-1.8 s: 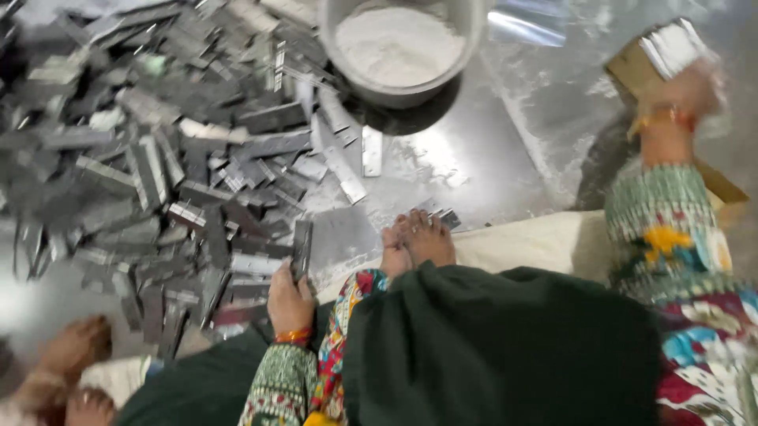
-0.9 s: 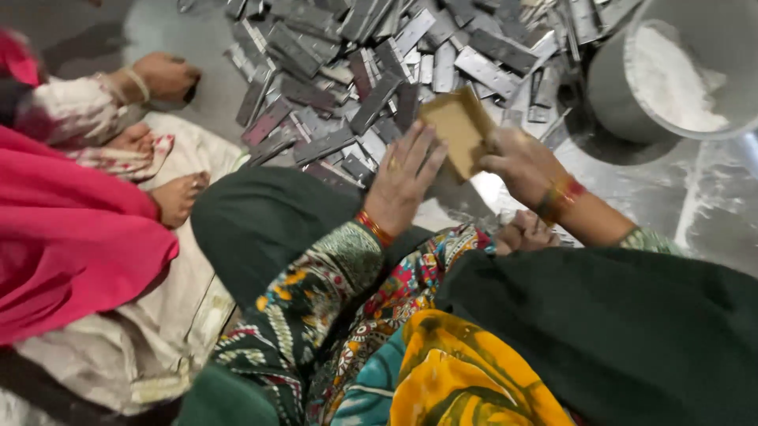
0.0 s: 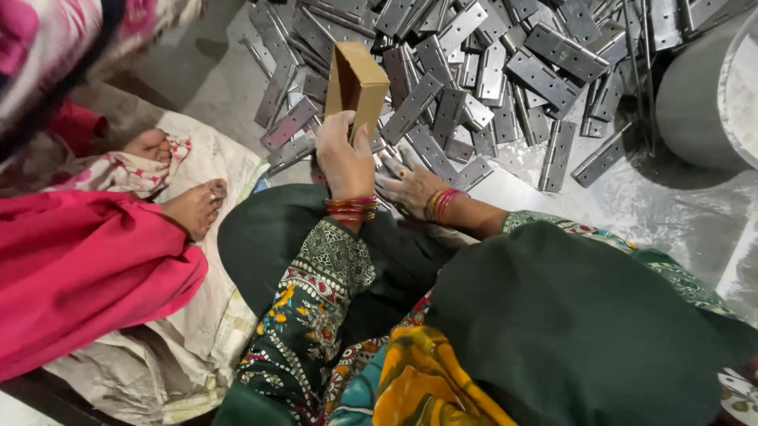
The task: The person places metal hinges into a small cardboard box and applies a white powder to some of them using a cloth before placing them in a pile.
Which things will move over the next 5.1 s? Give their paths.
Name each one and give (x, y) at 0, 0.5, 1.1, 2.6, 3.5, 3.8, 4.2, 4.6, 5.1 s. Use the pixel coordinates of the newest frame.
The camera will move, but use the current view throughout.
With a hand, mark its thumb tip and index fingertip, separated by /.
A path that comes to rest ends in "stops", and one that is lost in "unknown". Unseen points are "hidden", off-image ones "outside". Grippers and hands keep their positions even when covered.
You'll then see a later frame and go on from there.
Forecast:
small cardboard box: (356, 85) (375, 100) (395, 105) (423, 175) (486, 199) (482, 204) (485, 207) (491, 205) (488, 213)
metal hinge: hidden hidden (445, 184) (498, 192) (486, 219) (491, 226) (497, 235) stops
metal hinge: hidden hidden hidden (567, 136) (567, 136) (567, 136) (561, 144) (552, 143) (581, 150)
left hand: (363, 127)/(353, 115) (378, 136)/(369, 124) (394, 141)/(388, 128) (413, 191)/(419, 187) (463, 220)/(464, 221) (463, 220)/(467, 211) (465, 224)/(466, 223) stops
right hand: (400, 205)/(380, 189) (473, 193)/(455, 165) (457, 179)/(457, 172) (513, 201)/(517, 178) (501, 219)/(498, 214) (493, 225)/(492, 220) (571, 141)/(563, 128) (576, 149)/(579, 149) (555, 188)/(551, 187)

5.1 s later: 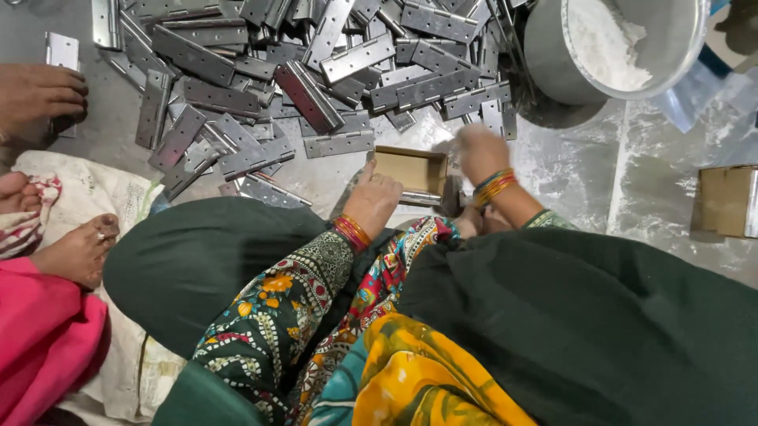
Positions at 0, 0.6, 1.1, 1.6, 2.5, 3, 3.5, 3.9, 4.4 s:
metal hinge: (491, 118) (432, 134) (421, 191) hidden hidden hidden hidden hidden hidden
metal hinge: (476, 99) (476, 99) (470, 102) (440, 133) hidden hidden hidden hidden hidden
metal hinge: (436, 88) (436, 88) (436, 88) (436, 88) (423, 89) (431, 130) hidden hidden hidden
metal hinge: hidden hidden hidden hidden hidden (420, 78) (435, 126) (428, 170) hidden
left hand: (390, 195)/(393, 194) (394, 194)/(394, 190) (392, 192)/(394, 187) (394, 192)/(395, 185) (398, 189)/(398, 183) (399, 187)/(399, 181) (394, 187)/(395, 177) (392, 182)/(396, 166) (393, 180)/(394, 172)
right hand: (464, 141)/(461, 141) (447, 156)/(446, 147) (487, 101)/(484, 93) (452, 154)/(459, 151) (454, 95)/(445, 80) (454, 137)/(464, 130) (441, 158)/(449, 154) (432, 168)/(429, 159) (437, 124)/(441, 122)

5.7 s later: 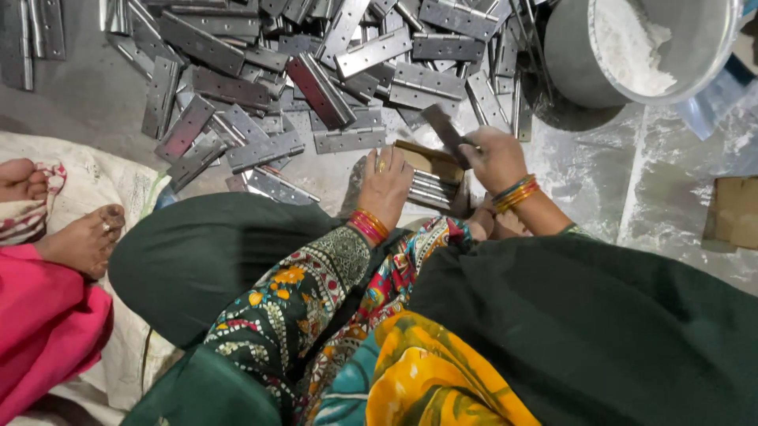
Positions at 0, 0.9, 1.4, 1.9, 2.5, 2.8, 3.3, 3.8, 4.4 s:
metal hinge: (429, 83) (447, 85) hidden hidden hidden hidden hidden hidden hidden
metal hinge: hidden hidden (453, 95) (442, 163) (431, 157) (429, 167) hidden hidden hidden
metal hinge: hidden hidden hidden hidden hidden hidden hidden (486, 114) (451, 146)
right hand: (463, 144)/(469, 141) (461, 108)/(472, 113) (466, 118)/(472, 116) (464, 179)/(464, 169) (448, 162)/(450, 160) (452, 158)/(448, 158) (486, 135)/(502, 129) (481, 138)/(486, 138) (466, 169)/(469, 160)

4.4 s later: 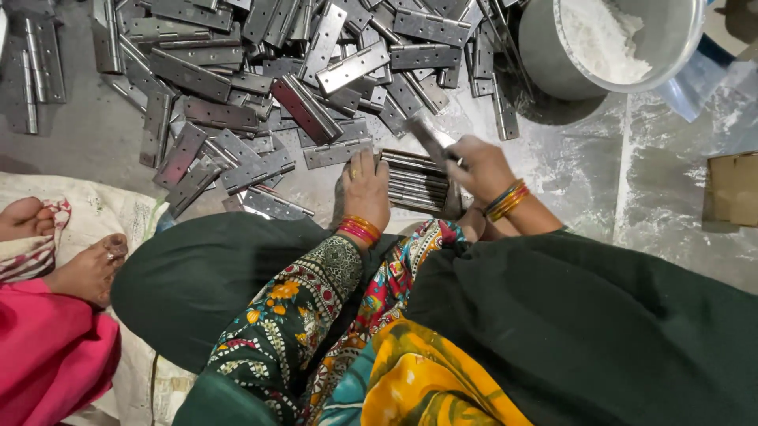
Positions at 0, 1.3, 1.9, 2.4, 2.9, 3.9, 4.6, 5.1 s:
small cardboard box: (413, 182) (408, 172) (405, 175) (407, 169) (400, 157) (531, 163) (669, 178) (669, 178)
powdery white cloth: hidden hidden (571, 67) (604, 43) (403, 149) (560, 153) hidden hidden
left hand: (380, 186)/(382, 164) (394, 196)/(378, 151) (397, 200)/(374, 153) (403, 192)/(371, 152) (372, 199)/(350, 170) (379, 199)/(371, 176) (381, 196)/(373, 175) (380, 191)/(377, 163)
right hand: (449, 164)/(451, 154) (578, 45)/(570, 26) (575, 67)/(557, 60) (592, 31)/(597, 25) (410, 151)/(401, 145) (543, 190)/(575, 147) outside unknown

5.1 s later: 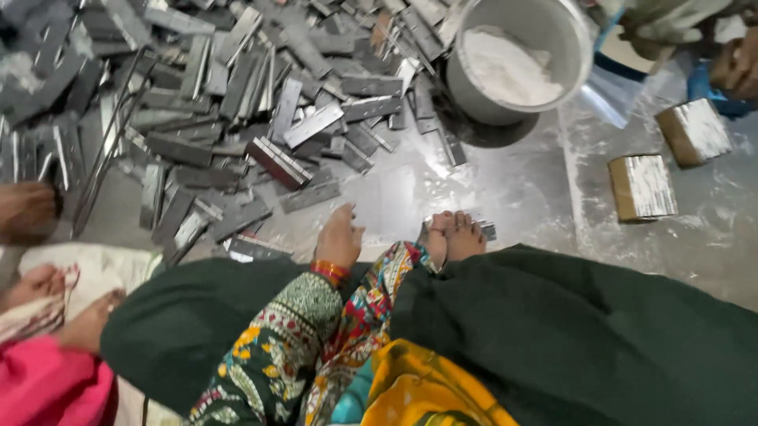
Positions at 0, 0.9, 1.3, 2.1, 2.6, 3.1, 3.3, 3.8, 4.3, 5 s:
small cardboard box: hidden (379, 204) (375, 215) (364, 205) (375, 210) (366, 197) (362, 197) (365, 201) (376, 219) (363, 198)
reddish metal hinge: (278, 163) (278, 163) (267, 153) hidden hidden hidden hidden hidden hidden hidden
metal hinge: hidden hidden hidden hidden hidden (367, 144) (357, 188) (372, 211) hidden hidden
metal hinge: hidden hidden hidden (300, 176) (300, 176) (300, 176) (300, 176) (300, 176) (289, 176) (363, 191)
left hand: (360, 229)/(353, 206) (367, 230)/(367, 222) (370, 229)/(371, 228) (360, 226)/(361, 229) (364, 229)/(363, 230) (361, 221)/(364, 222) (360, 223)/(362, 225) (358, 220)/(357, 210) (361, 224)/(360, 221) (360, 217)/(360, 212)

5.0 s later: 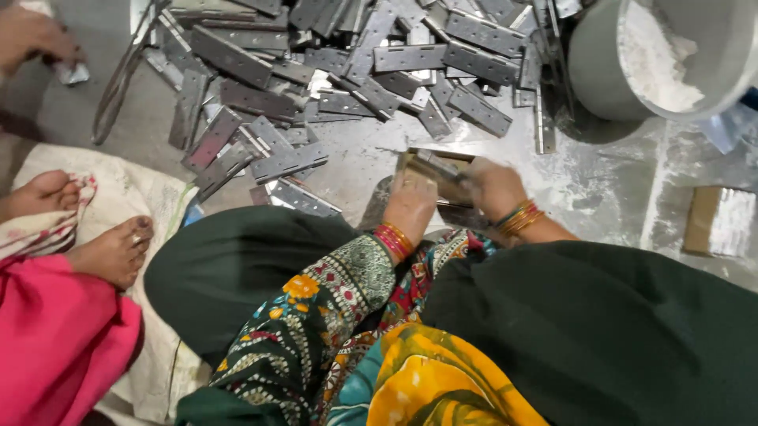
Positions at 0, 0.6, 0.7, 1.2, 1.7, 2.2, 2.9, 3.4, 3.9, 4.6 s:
metal hinge: (438, 168) (454, 201) (454, 201) hidden hidden hidden hidden hidden hidden hidden
metal hinge: (478, 111) (475, 102) (478, 112) (450, 198) hidden hidden hidden hidden hidden hidden
metal hinge: (545, 125) (545, 125) (545, 125) (545, 125) (540, 115) (458, 185) hidden hidden hidden hidden
metal hinge: hidden hidden hidden hidden hidden (482, 105) (473, 107) (441, 137) hidden hidden
metal hinge: hidden hidden hidden hidden hidden (495, 64) (495, 64) (495, 64) (498, 60) (447, 184)
left hand: (429, 198)/(429, 192) (425, 200)/(426, 197) (427, 200)/(427, 197) (431, 200)/(435, 184) (429, 201)/(433, 192) (423, 197)/(426, 180) (427, 196)/(428, 187) (427, 194)/(427, 182) stops
right hand: (461, 182)/(463, 175) (492, 118)/(496, 119) (489, 123)/(496, 125) (456, 197)/(449, 191) (542, 137)/(554, 134) (465, 200)/(468, 192) (491, 113)/(489, 106) (464, 161)/(465, 156) (503, 79)/(510, 72) (456, 179)/(454, 175)

